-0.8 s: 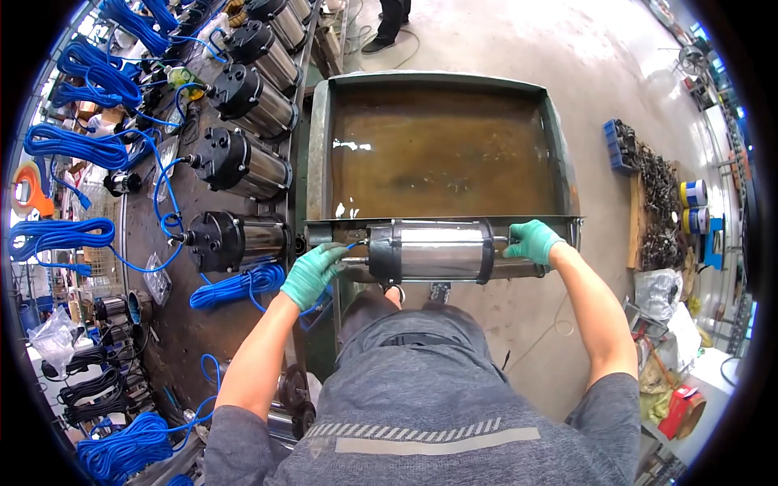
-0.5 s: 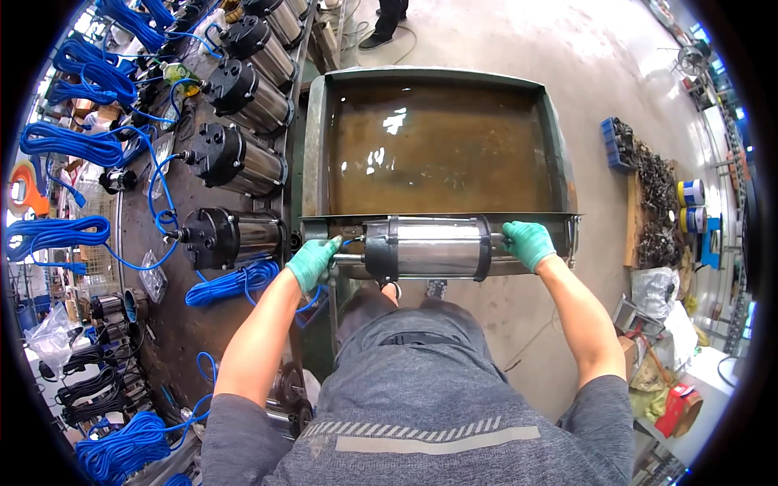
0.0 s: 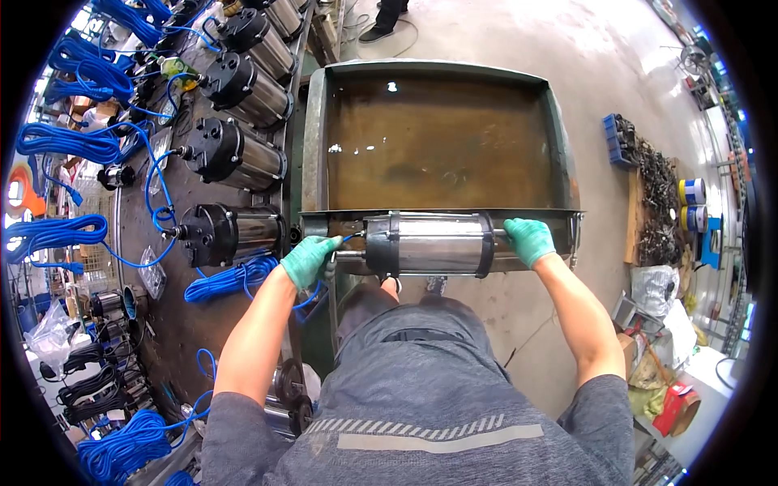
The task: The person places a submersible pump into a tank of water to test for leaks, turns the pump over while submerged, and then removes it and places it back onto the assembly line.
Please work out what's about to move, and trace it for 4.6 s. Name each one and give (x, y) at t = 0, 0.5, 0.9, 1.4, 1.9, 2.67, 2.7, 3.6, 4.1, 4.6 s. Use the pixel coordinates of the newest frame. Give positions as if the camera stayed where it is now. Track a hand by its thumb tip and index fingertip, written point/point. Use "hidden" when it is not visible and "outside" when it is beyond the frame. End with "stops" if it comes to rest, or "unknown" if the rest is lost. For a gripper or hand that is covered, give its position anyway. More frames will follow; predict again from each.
stainless steel submersible pump with black cap: (428, 244) (429, 245) (428, 245) (431, 245) (430, 246) (418, 244) (418, 241) (396, 237) (407, 239) (438, 241)
dark metal shaft sleeve tool: (504, 233) (509, 236) (507, 233) (511, 232) (511, 234) (492, 230) (491, 228) (497, 227) (562, 224) hidden
left hand: (338, 239)/(344, 252) (341, 239)/(346, 248) (340, 252)/(340, 247) (338, 243)/(341, 254) (315, 240)/(318, 261) (349, 258)/(344, 241) (353, 260)/(346, 242) (349, 253)/(332, 237) (358, 263)/(344, 242) (238, 280)/(250, 288)
right hand: (506, 235)/(512, 232) (508, 222)/(508, 238) (507, 229)/(505, 224) (512, 218)/(505, 224) (512, 223)/(503, 218) (491, 239)/(501, 242) (486, 238)/(499, 245) (504, 246)/(501, 237) (557, 235)/(566, 238) (505, 231)/(502, 230)

